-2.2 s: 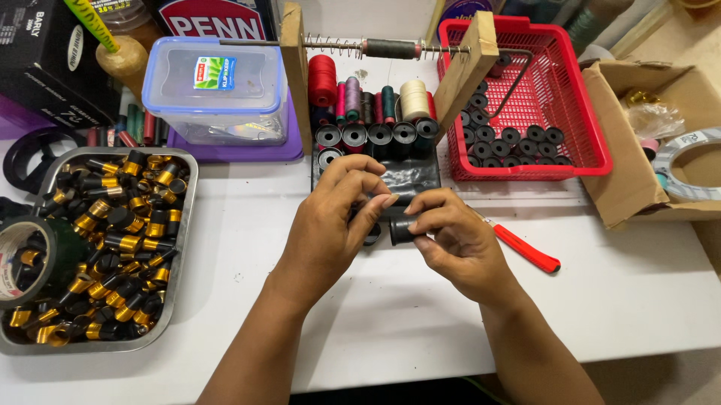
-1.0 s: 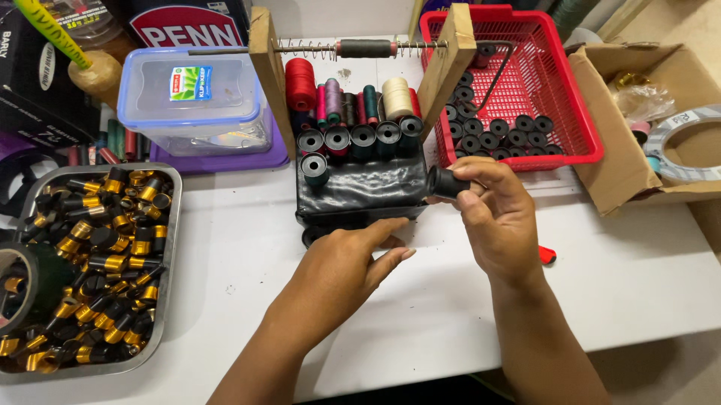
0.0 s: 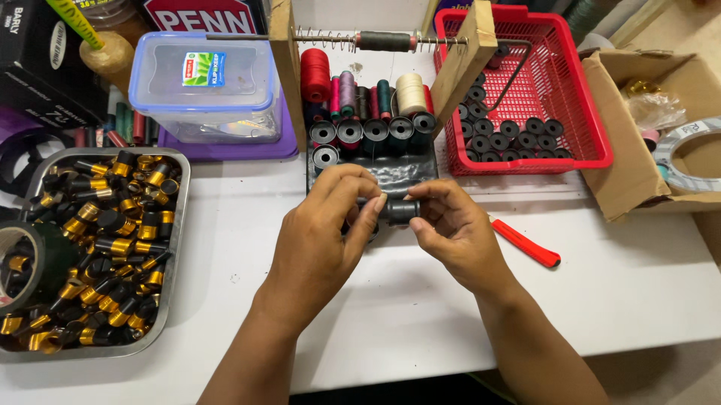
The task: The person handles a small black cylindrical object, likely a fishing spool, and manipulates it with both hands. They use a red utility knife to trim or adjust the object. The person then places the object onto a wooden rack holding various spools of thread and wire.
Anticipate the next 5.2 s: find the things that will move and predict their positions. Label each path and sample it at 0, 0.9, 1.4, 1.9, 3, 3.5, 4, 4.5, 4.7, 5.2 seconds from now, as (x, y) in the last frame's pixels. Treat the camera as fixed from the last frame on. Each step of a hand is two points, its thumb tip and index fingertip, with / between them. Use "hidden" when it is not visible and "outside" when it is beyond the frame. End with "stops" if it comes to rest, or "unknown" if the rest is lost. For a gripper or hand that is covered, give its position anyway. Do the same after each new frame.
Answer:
small black cylindrical cap: (402, 210) (397, 226) (396, 229) (400, 233) (473, 185) (434, 189) (403, 211) (401, 225) (402, 231) (407, 240)
left hand: (378, 204)/(373, 203) (369, 190)/(365, 192) (373, 193)/(368, 195) (372, 191)/(367, 194) (412, 247)/(416, 233) (412, 249)/(408, 249) (379, 215)/(373, 221) (370, 195)/(365, 197) (372, 192)/(365, 194) (377, 190)/(372, 196)
right hand: (413, 222)/(412, 197) (403, 241)/(399, 213) (410, 234)/(401, 227) (408, 246)/(404, 227) (487, 195)/(489, 170) (441, 196)/(443, 179) (412, 223)/(410, 206) (409, 235)/(408, 215) (407, 243)/(405, 225) (414, 254)/(411, 233)

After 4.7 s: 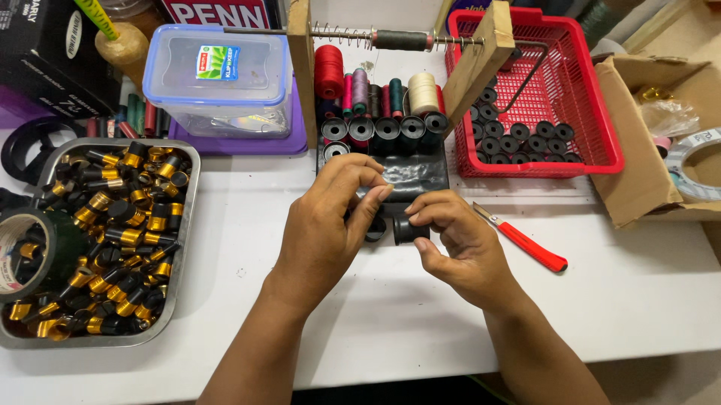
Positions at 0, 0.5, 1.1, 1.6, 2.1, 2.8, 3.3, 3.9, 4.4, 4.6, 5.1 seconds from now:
small black cylindrical cap: (411, 230) (417, 239) (499, 114) (502, 61) (436, 124) (433, 183) (515, 199) (548, 88) (477, 113) (453, 127) (430, 146)
left hand: (384, 190)/(377, 191) (389, 187)/(383, 194) (419, 174)/(414, 177) (430, 171)/(421, 177) (412, 116)/(408, 115) (395, 77)/(389, 84) (436, 121)/(430, 136) (467, 258)/(451, 202) (429, 207)/(416, 207) (418, 163)/(409, 168) (399, 89)/(390, 93)
right hand: (416, 242)/(415, 224) (423, 253)/(421, 231) (519, 127)/(521, 107) (509, 75)/(523, 43) (443, 141)/(442, 111) (439, 207)/(440, 171) (527, 228)/(547, 175) (574, 88)/(580, 68) (489, 117)/(494, 100) (466, 137)/(470, 115) (434, 170)/(438, 136)

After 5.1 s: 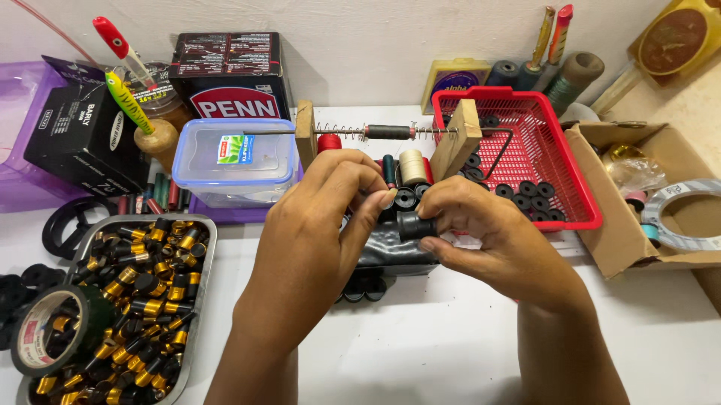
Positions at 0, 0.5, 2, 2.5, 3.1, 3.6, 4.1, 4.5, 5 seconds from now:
small black cylindrical cap: (417, 226) (415, 235) (497, 163) (435, 197) (413, 227) (421, 243) (506, 215) (521, 160) (490, 160)
left hand: (384, 194)/(378, 196) (384, 179)/(374, 185) (447, 297)/(434, 266) (402, 238)/(397, 237) (374, 188)/(373, 189) (375, 173)/(371, 181) (409, 194)/(401, 200) (429, 227)/(420, 233) (434, 250)/(424, 253)
right hand: (422, 246)/(423, 218) (427, 249)/(426, 238) (523, 163)/(521, 150) (450, 200)/(450, 186) (423, 243)/(421, 219) (431, 262)/(433, 247) (528, 230)/(537, 198) (551, 162)/(543, 146) (514, 148)/(503, 148)

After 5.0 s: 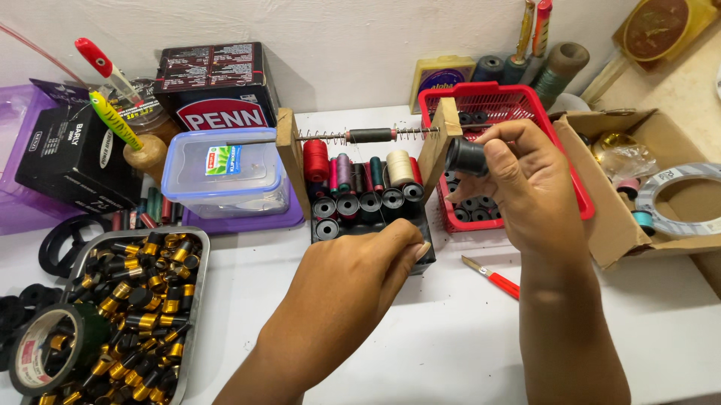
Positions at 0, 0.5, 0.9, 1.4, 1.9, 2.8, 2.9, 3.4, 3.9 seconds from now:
small black cylindrical cap: (469, 158) (434, 179) (413, 205) (407, 216) (404, 222) (417, 239) (420, 242) (479, 217) (483, 163)
left hand: (417, 251)/(408, 253) (403, 246)/(393, 248) (376, 213)/(370, 215) (374, 193)/(367, 195) (379, 196)/(371, 198) (384, 196)/(377, 202) (385, 195)/(379, 199) (409, 197)/(408, 206) (433, 286)/(428, 257)
right hand: (491, 145)/(482, 145) (448, 167)/(447, 169) (423, 204)/(423, 195) (418, 233)/(414, 209) (423, 229)/(413, 213) (437, 258)/(429, 239) (441, 261)/(435, 242) (510, 234)/(509, 200) (508, 165)/(506, 148)

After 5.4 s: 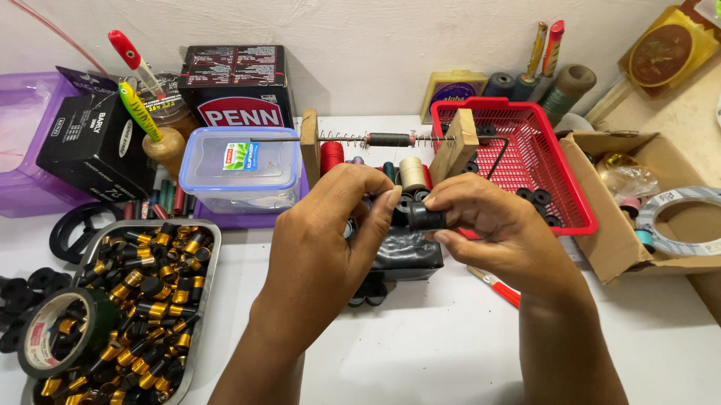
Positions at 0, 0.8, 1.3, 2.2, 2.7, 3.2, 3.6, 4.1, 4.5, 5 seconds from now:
small black cylindrical cap: (427, 217) (430, 236) (454, 252) (490, 174) (445, 201) (423, 220) (419, 228) (428, 232) (433, 242) (500, 222)
left hand: (392, 195)/(387, 204) (388, 177)/(382, 186) (398, 182)/(393, 190) (440, 278)/(429, 265) (412, 264)/(407, 265) (400, 218)/(392, 222) (396, 201)/(385, 206) (399, 196)/(386, 203) (402, 193)/(393, 200) (434, 207)/(421, 224)
right hand: (437, 238)/(431, 209) (445, 255)/(441, 232) (471, 274)/(470, 247) (507, 180)/(505, 162) (460, 207)/(456, 190) (437, 239)/(429, 213) (437, 237)/(429, 226) (439, 251)/(434, 220) (444, 261)/(439, 231) (516, 244)/(524, 209)

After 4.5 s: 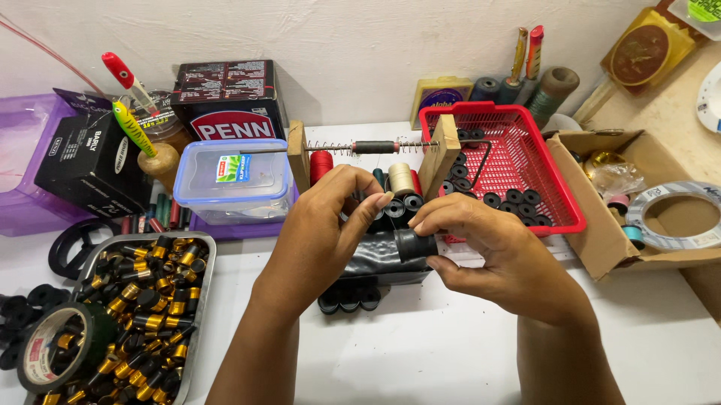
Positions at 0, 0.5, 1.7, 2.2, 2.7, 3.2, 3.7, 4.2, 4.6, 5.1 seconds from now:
small black cylindrical cap: (416, 244) (476, 223) (433, 208) (409, 230) (409, 238) (434, 244) (509, 181) (458, 183) (422, 209) (414, 221)
left hand: (384, 198)/(376, 205) (416, 210)/(404, 228) (407, 260)/(405, 258) (378, 217)/(379, 218) (369, 195)/(367, 205) (379, 188)/(375, 200) (432, 253)/(433, 228) (414, 277)/(407, 268) (396, 260)/(393, 263) (374, 230)/(378, 228)
right hand: (427, 263)/(420, 234) (493, 243)/(498, 209) (445, 220)/(443, 196) (421, 247)/(414, 221) (421, 253)/(416, 240) (450, 261)/(446, 244) (542, 193)/(535, 169) (475, 182)/(472, 170) (437, 211)/(434, 196) (425, 229)/(419, 210)

